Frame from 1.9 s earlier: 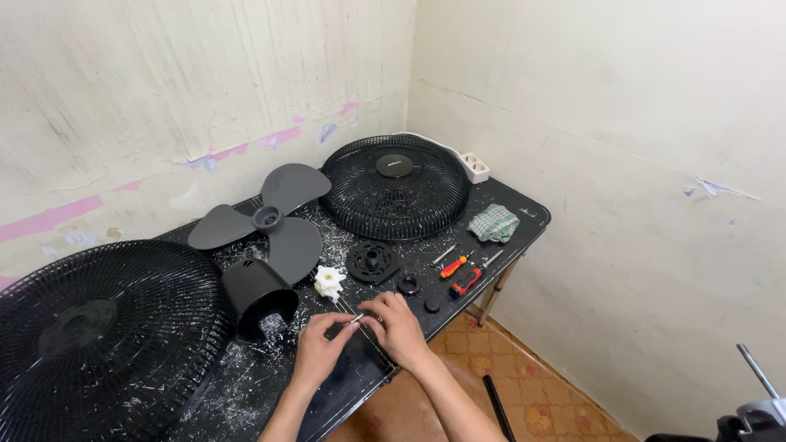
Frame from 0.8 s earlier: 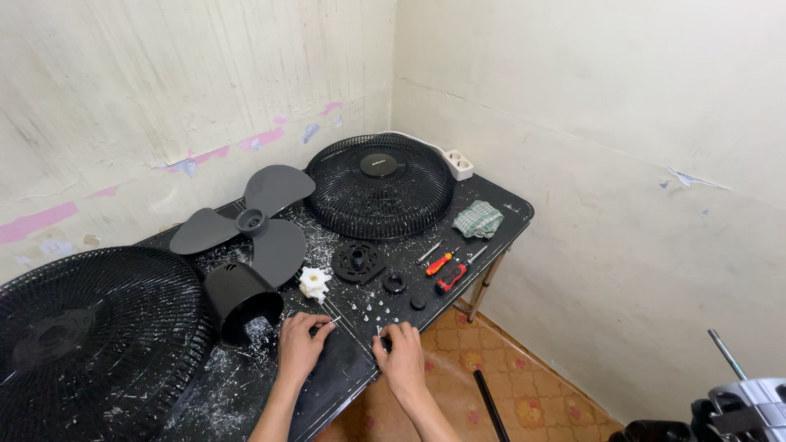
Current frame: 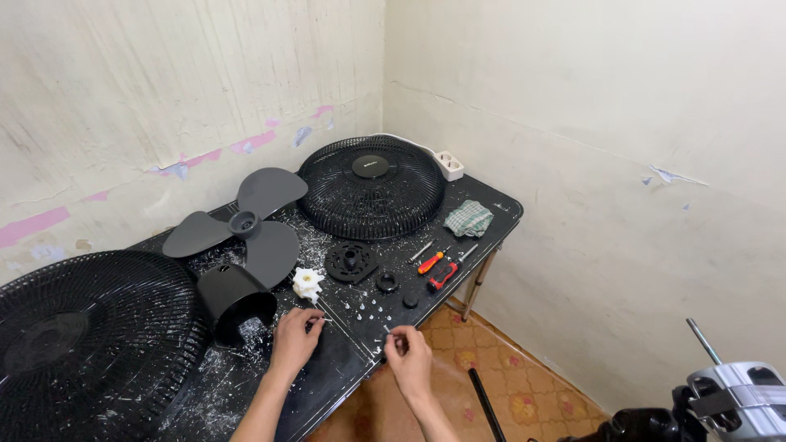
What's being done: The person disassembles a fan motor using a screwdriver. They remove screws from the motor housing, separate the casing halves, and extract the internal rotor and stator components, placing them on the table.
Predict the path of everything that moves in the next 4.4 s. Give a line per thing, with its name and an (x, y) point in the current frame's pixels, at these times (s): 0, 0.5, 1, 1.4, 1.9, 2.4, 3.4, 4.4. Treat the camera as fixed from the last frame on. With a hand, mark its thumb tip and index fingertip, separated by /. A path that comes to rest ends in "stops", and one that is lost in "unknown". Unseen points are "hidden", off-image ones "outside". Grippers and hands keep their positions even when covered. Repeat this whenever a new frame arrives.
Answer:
long silver screw: (387, 330) (376, 342) (364, 336) (361, 336) (346, 337) (336, 329) stops
left hand: (321, 321)/(321, 315) (327, 323)/(328, 313) (329, 319)/(325, 301) (336, 334)/(331, 310) (341, 344)/(336, 338) (333, 337)/(329, 328) (338, 339)/(330, 332) (336, 342)/(329, 334)
right hand: (390, 339)/(394, 334) (381, 348)/(380, 339) (370, 341)/(368, 331) (369, 340)/(365, 331) (361, 343)/(360, 332) (382, 342)/(377, 332) (378, 333)/(375, 327) (372, 335)/(365, 309)

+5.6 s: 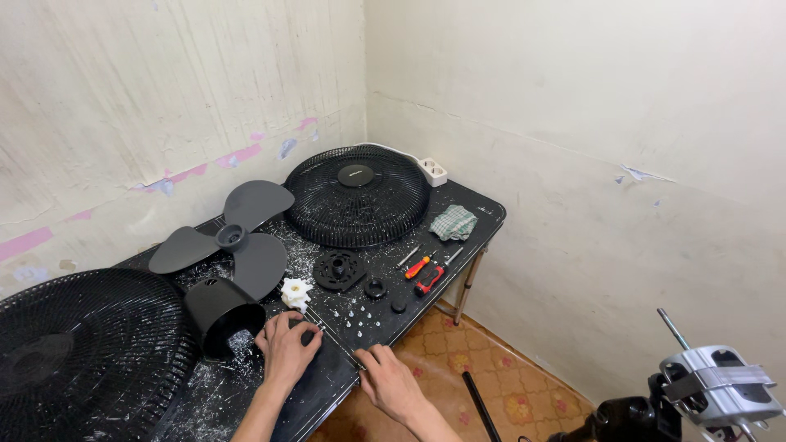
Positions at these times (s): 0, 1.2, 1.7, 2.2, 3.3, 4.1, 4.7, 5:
orange and red screwdriver: (419, 266) (419, 266) (419, 266) (419, 266) (462, 229) outside outside outside
silver fan motor: (716, 384) (716, 384) (716, 384) (716, 384) (716, 384) (716, 384) (705, 382) (690, 375)
left hand: (319, 337)/(314, 335) (326, 342)/(317, 336) (325, 345)/(318, 336) (360, 312)/(351, 310) (457, 247)/(446, 243) (704, 436)/(670, 384) (688, 427)/(656, 357) (659, 407)/(633, 362)
right hand: (362, 376)/(357, 353) (363, 375)/(356, 352) (375, 372)/(371, 349) (443, 357)/(440, 340) (557, 414)/(558, 401) outside outside outside

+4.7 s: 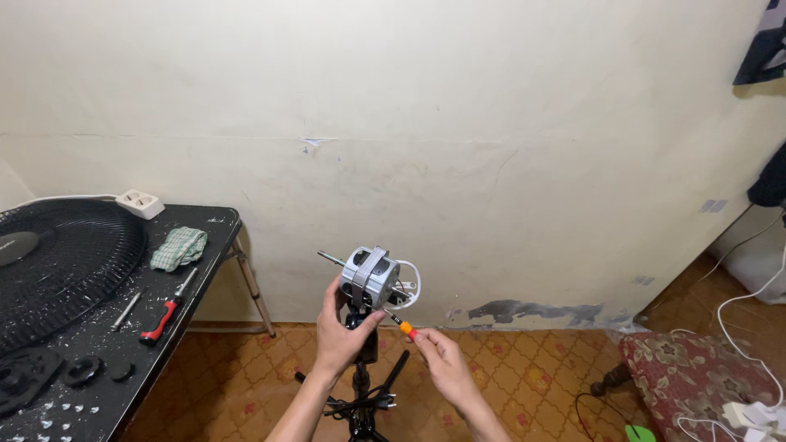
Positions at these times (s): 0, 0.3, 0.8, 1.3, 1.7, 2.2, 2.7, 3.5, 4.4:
left hand: (378, 312)/(347, 276) (371, 308)/(343, 287) (370, 309)/(352, 298) (369, 309)/(353, 299) (368, 310)/(354, 300) (369, 309)/(355, 299) (372, 309)/(358, 301) (375, 310)/(360, 300) (348, 294)/(357, 301)
right hand: (419, 339)/(408, 342) (417, 336)/(411, 342) (410, 318)/(405, 326) (409, 317)/(402, 325) (396, 321)/(397, 316) (405, 327)/(402, 319) (404, 323)/(413, 316) (401, 317)/(410, 319) (391, 323)/(400, 319)

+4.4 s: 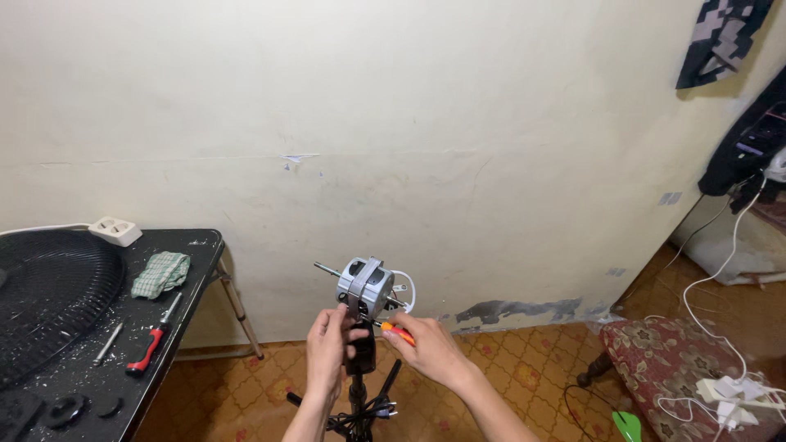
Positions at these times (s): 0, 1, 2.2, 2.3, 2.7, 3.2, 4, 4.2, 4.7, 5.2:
orange and red screwdriver: (393, 330) (404, 320) (410, 319) (409, 319) (410, 320) (412, 319) (413, 321) (413, 324) (412, 329) (398, 320)
right hand: (387, 333)/(395, 328) (400, 320)/(404, 320) (435, 302)/(428, 305) (437, 305)/(431, 311) (441, 313)/(432, 317) (438, 326)/(442, 315) (442, 332)/(445, 316) (438, 332)/(444, 317) (421, 340)/(417, 325) (401, 327)/(402, 316)

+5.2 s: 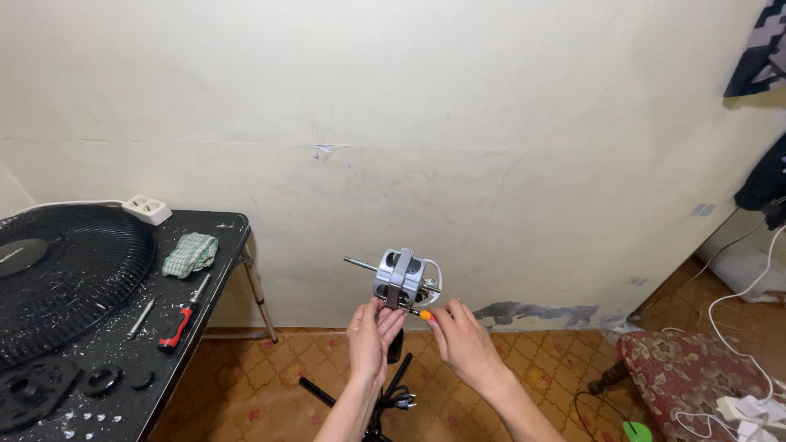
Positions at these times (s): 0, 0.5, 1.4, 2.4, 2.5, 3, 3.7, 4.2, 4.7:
orange and red screwdriver: (427, 316) (427, 316) (434, 323) (420, 316) (419, 315) (423, 314) (379, 328) (371, 321) (378, 321)
long silver screw: hidden hidden (411, 313) (398, 305) (397, 305) (402, 311) (356, 323) (349, 313) (354, 310)
left hand: (372, 301)/(385, 306) (379, 302)/(385, 302) (374, 296)/(385, 301) (373, 296)/(382, 299) (373, 297)/(381, 299) (367, 298)/(380, 301) (333, 313)/(340, 305) (334, 314)/(339, 307) (339, 314)/(349, 306)
right hand: (430, 323)/(431, 312) (426, 325)/(427, 308) (410, 315)/(409, 315) (398, 306)/(401, 315) (397, 307)/(400, 313) (410, 312)/(406, 314) (367, 328)/(370, 319) (357, 320)/(363, 307) (363, 317)/(369, 305)

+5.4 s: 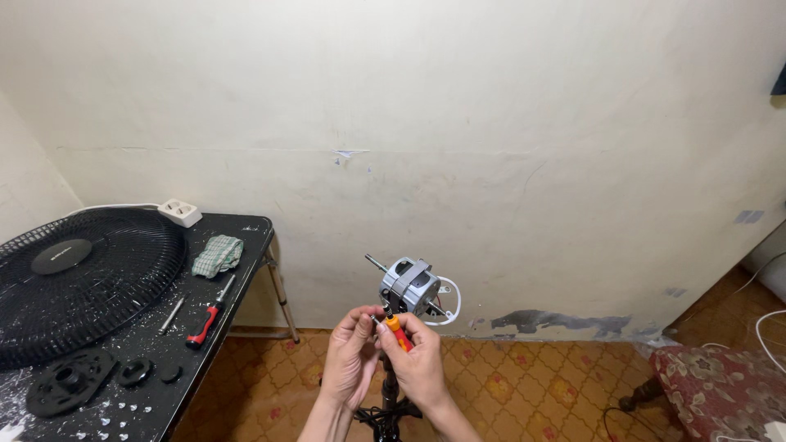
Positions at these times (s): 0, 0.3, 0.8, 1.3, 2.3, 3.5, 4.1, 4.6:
right hand: (382, 330)/(380, 329) (385, 328)/(383, 331) (382, 330)/(389, 335) (383, 330)/(386, 336) (383, 340)/(393, 341) (379, 333)/(387, 338) (384, 329)/(378, 337) (383, 336)/(381, 340)

